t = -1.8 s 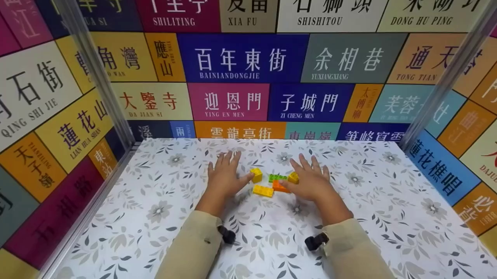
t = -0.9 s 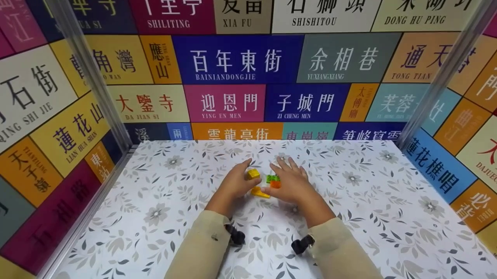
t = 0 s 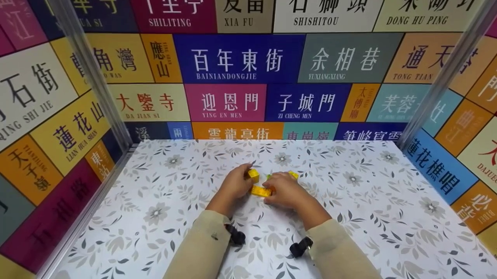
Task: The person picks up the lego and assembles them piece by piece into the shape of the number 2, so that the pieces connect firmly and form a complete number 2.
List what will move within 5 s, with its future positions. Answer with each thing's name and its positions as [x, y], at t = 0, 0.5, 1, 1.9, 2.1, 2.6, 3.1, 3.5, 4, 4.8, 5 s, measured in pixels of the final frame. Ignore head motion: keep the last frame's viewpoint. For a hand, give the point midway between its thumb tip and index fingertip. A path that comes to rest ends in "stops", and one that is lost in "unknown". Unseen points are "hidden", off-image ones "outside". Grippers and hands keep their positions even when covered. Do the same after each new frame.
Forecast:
long yellow lego brick: [261, 191] [260, 192] [264, 195] [268, 203] [268, 204] stops
small square yellow lego brick: [253, 175] [253, 176] [253, 181] [251, 190] [253, 190] [261, 195] [264, 199] stops
left hand: [258, 168] [258, 172] [259, 179] [257, 186] [259, 187] [266, 192] [269, 196] stops
right hand: [268, 189] [269, 189] [273, 192] [278, 199] [278, 200] [277, 202] stops

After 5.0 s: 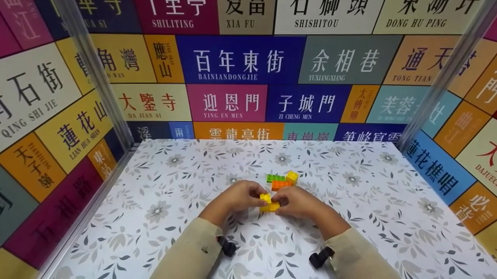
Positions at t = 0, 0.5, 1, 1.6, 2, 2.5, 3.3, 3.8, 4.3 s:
orange lego brick: [280, 185] [280, 185] [281, 186] [281, 186] [281, 186] [280, 187] [274, 181] [273, 190] [271, 194]
right hand: [278, 204] [280, 192] [291, 182] [291, 180] [289, 182] [289, 182] [284, 178] [283, 186] [281, 190]

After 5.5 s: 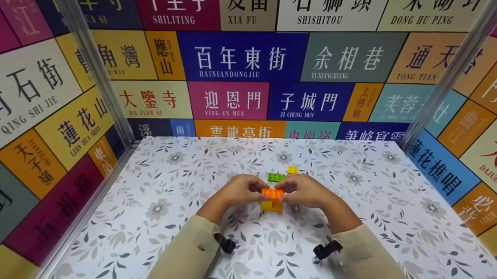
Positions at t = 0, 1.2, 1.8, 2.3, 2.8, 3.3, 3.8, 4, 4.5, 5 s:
small square yellow lego brick: [292, 170] [292, 170] [292, 170] [292, 172] [293, 170] [287, 172] [283, 182] [281, 185] stops
right hand: [282, 191] [288, 177] [299, 163] [297, 165] [299, 163] [292, 166] [287, 177] [285, 179] stops

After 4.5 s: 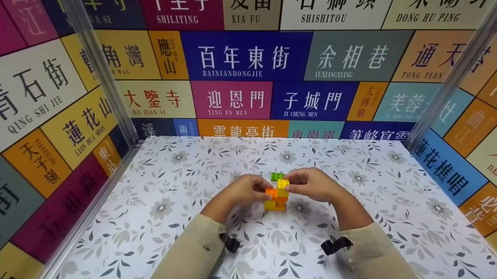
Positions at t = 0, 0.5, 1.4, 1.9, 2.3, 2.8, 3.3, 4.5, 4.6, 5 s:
flat green lego plate: [277, 176] [277, 176] [277, 176] [277, 176] [277, 176] [277, 176] [280, 176] [280, 166] [279, 167] [280, 172]
right hand: [289, 181] [288, 182] [288, 182] [288, 182] [294, 167] [287, 165] [288, 170] [289, 164] [289, 164] [289, 169]

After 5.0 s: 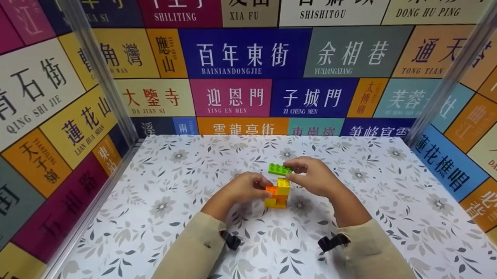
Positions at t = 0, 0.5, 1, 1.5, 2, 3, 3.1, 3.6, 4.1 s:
flat green lego plate: [280, 170] [277, 177] [278, 180] [277, 180] [278, 181] [279, 181] [278, 181] [278, 177] [277, 170]
right hand: [289, 167] [287, 174] [288, 176] [288, 176] [288, 178] [292, 179] [293, 181] [292, 183] [292, 177]

